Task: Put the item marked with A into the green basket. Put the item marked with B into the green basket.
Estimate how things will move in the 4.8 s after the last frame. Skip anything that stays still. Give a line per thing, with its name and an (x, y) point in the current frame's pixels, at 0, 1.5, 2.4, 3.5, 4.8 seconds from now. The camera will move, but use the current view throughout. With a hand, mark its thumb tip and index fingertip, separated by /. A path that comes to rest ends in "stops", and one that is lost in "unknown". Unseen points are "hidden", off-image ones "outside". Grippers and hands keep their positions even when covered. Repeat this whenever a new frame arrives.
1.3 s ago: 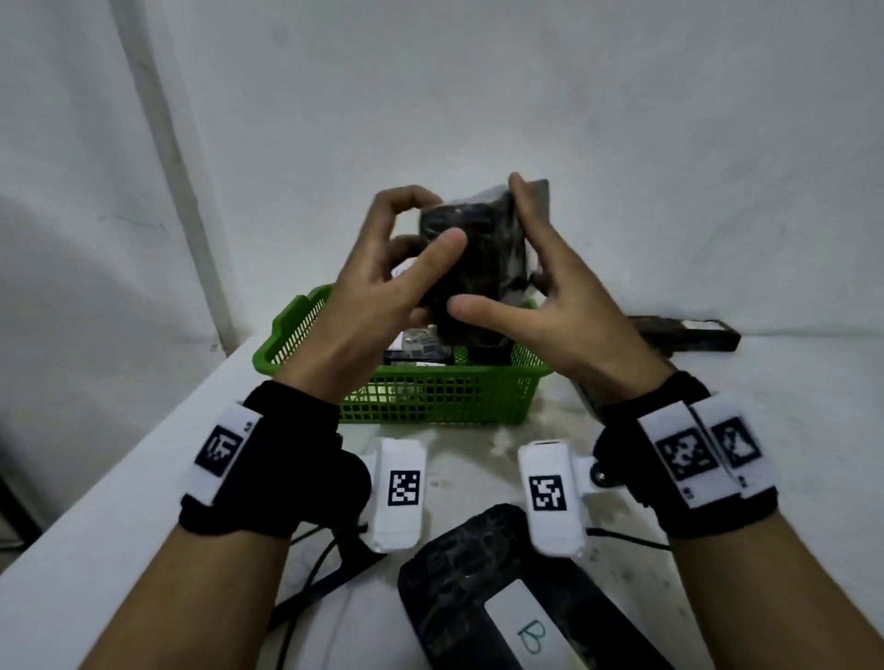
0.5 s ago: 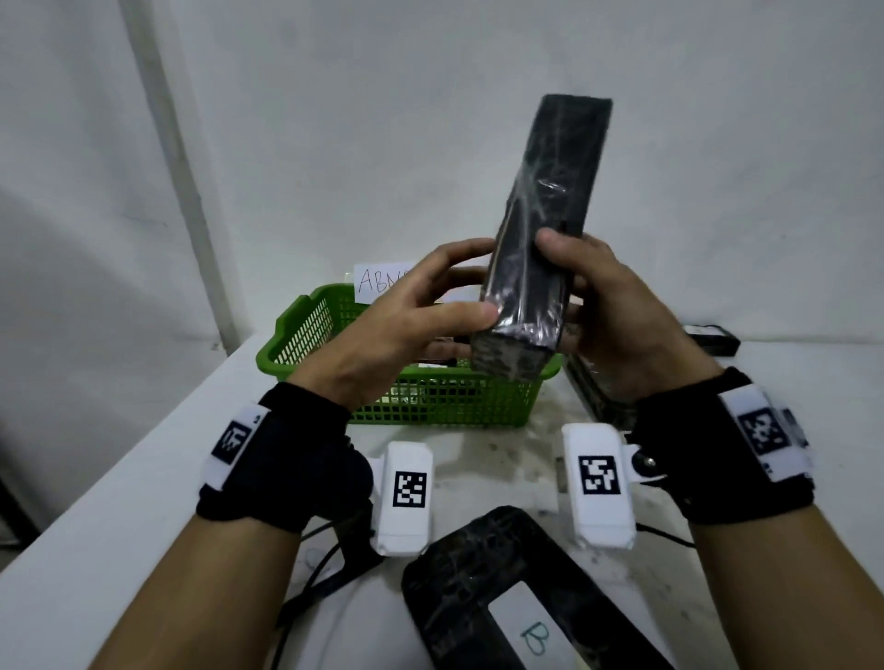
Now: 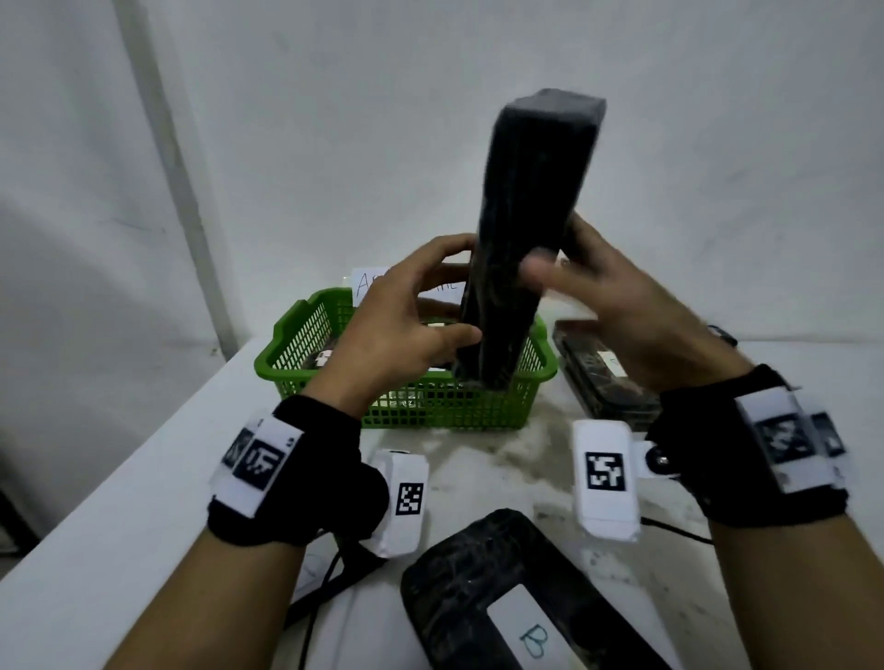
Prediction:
large black wrapped box labeled A: (525, 235) (480, 256) (761, 462) (799, 469) (799, 469)
rounded black wrapped package labeled B: (525, 620) (525, 620) (525, 620) (549, 669) (488, 263)
left hand: (470, 336)/(483, 244) (427, 225)/(451, 204) (692, 456)/(687, 450) (455, 557)/(461, 494) (440, 256)/(447, 236)
right hand: (517, 253)/(520, 210) (517, 356)/(511, 204) (797, 500)/(679, 398) (499, 559)/(519, 528) (486, 275)/(527, 225)

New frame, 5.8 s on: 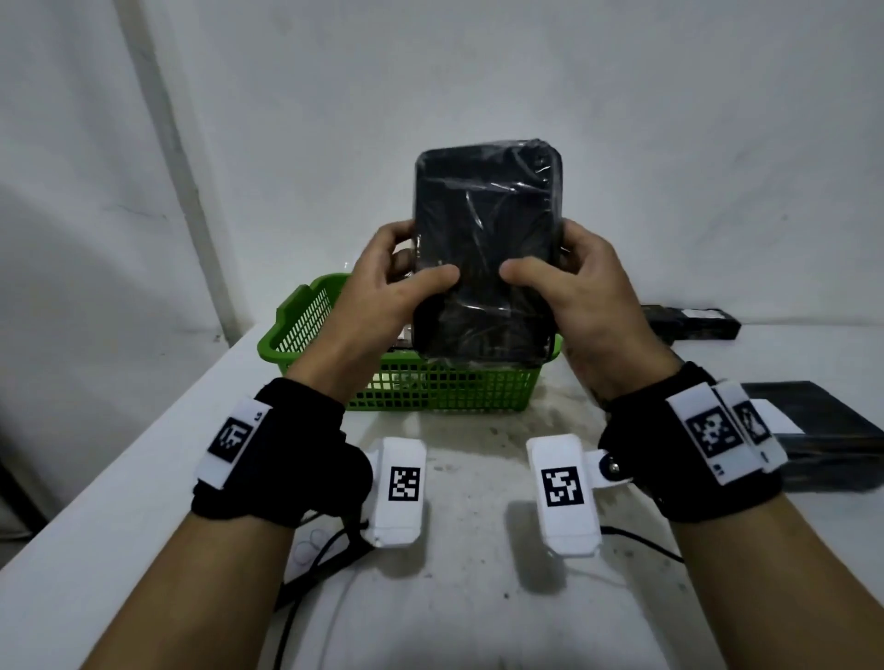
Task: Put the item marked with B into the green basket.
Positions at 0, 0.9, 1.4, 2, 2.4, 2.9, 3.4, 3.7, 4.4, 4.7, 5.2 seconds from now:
rounded black wrapped package labeled B: (488, 251) (483, 229) (479, 242) (504, 240) (498, 254) (488, 265) (480, 261) (482, 253) (465, 254) (489, 263) (520, 236)
left hand: (457, 268)/(435, 234) (458, 248)/(454, 228) (464, 267)/(454, 239) (435, 270)/(453, 212) (474, 275)/(456, 250) (461, 282)/(418, 223) (437, 253)/(419, 226) (445, 243)/(436, 241) (458, 283)/(416, 241) (475, 309)/(445, 246) (472, 296)/(461, 241)
right hand: (499, 266)/(500, 242) (517, 242)/(486, 254) (496, 267)/(495, 255) (548, 218)/(520, 219) (505, 265)/(523, 240) (512, 284)/(531, 224) (498, 260)/(512, 245) (513, 236)/(519, 239) (515, 303)/(533, 242) (514, 280)/(537, 223) (559, 201)/(539, 196)

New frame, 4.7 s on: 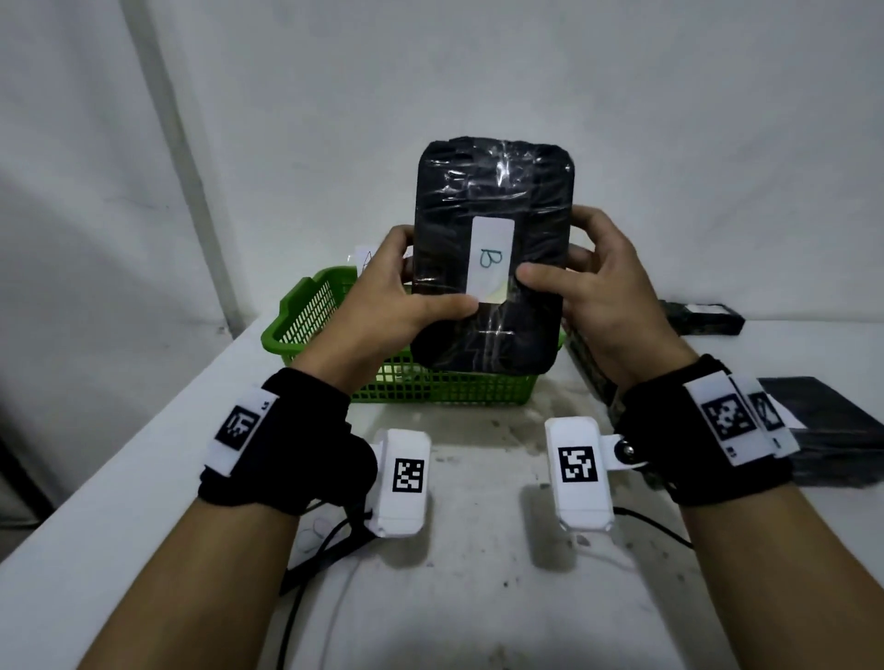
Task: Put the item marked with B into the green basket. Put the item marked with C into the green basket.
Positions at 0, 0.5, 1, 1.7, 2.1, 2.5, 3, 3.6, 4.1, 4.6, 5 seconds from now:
rounded black wrapped package labeled B: (492, 256) (524, 227) (530, 236) (771, 292) (728, 335) (727, 338) (708, 354) hidden hidden (706, 347) (706, 347)
small slim black package labeled B: (318, 539) (318, 539) (318, 539) (318, 539) (318, 539) (318, 539) (318, 539) (318, 539) (328, 497) (466, 276) (502, 277)
left hand: (477, 301)/(447, 238) (474, 288)/(463, 233) (485, 296)/(476, 244) (762, 318)/(736, 288) (719, 393)/(680, 354) (717, 397)/(697, 345) (718, 404)/(696, 354) (438, 355)/(444, 358) (285, 504)/(270, 485) (422, 284)/(415, 260) (479, 294)/(466, 262)
right hand: (517, 272)/(539, 215) (561, 192)/(542, 188) (579, 185)/(560, 186) (766, 282)/(793, 282) (733, 334)/(756, 348) (726, 340)/(759, 327) (720, 357)/(737, 345) (463, 328)/(482, 336) (348, 509)/(364, 461) (474, 273)/(478, 260) (504, 276)/(514, 266)

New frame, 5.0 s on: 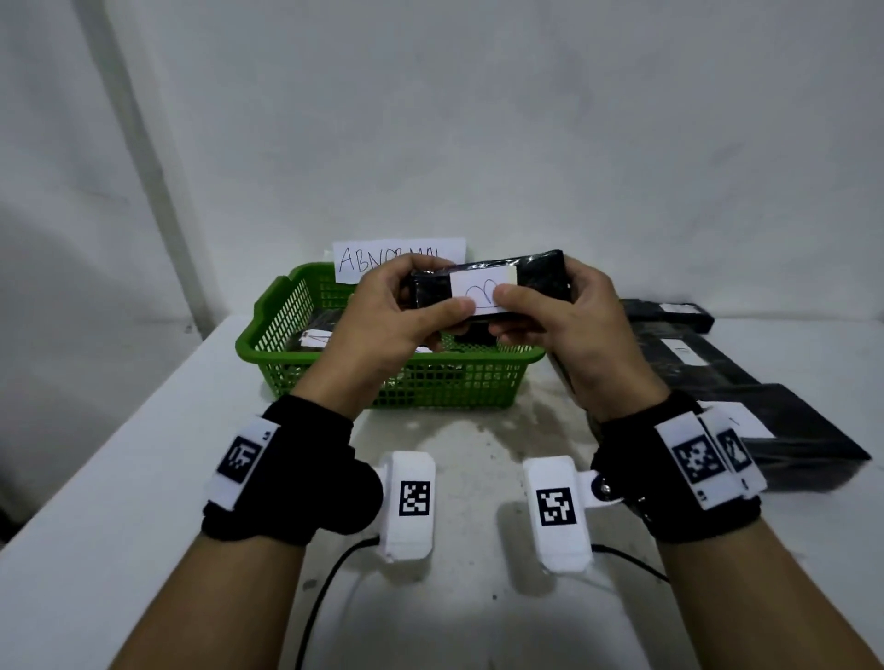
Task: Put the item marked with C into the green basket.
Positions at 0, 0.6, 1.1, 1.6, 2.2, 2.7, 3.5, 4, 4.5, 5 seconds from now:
small slim black package labeled B: (489, 287) (484, 288) (477, 287) (481, 287) (479, 293) (483, 287) (473, 327) (478, 305) (490, 304) (488, 300)
left hand: (466, 307)/(453, 272) (470, 285)/(457, 278) (462, 302)/(451, 259) (452, 269)/(453, 273) (452, 290)/(446, 251) (446, 265)/(449, 266) (476, 271)/(479, 318) (486, 318)/(470, 305) (486, 339)/(470, 286) (464, 273)/(470, 270)
right hand: (492, 289)/(502, 278) (495, 276)/(502, 281) (489, 288)/(510, 243) (483, 296)/(507, 275) (486, 297)/(505, 247) (500, 286)/(512, 253) (490, 327)/(477, 254) (479, 335)/(500, 230) (487, 296)/(487, 247) (477, 362)/(506, 228)

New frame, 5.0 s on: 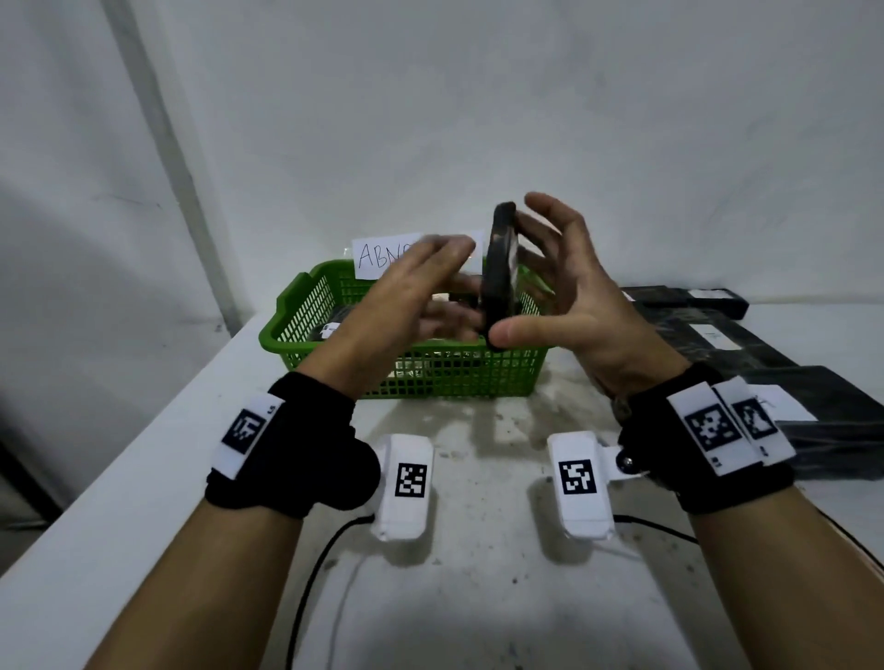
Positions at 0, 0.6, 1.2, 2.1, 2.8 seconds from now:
small slim black package labeled B: (500, 273) (508, 297) (545, 255) (832, 323) (795, 321)
left hand: (477, 251)/(484, 251) (505, 343)/(490, 291) (534, 295)/(530, 251) (797, 367)/(764, 357) (763, 317)/(747, 324)
right hand: (491, 338)/(519, 206) (504, 283)/(509, 228) (575, 227)/(550, 218) (803, 336)/(816, 334) (771, 306)/(785, 313)

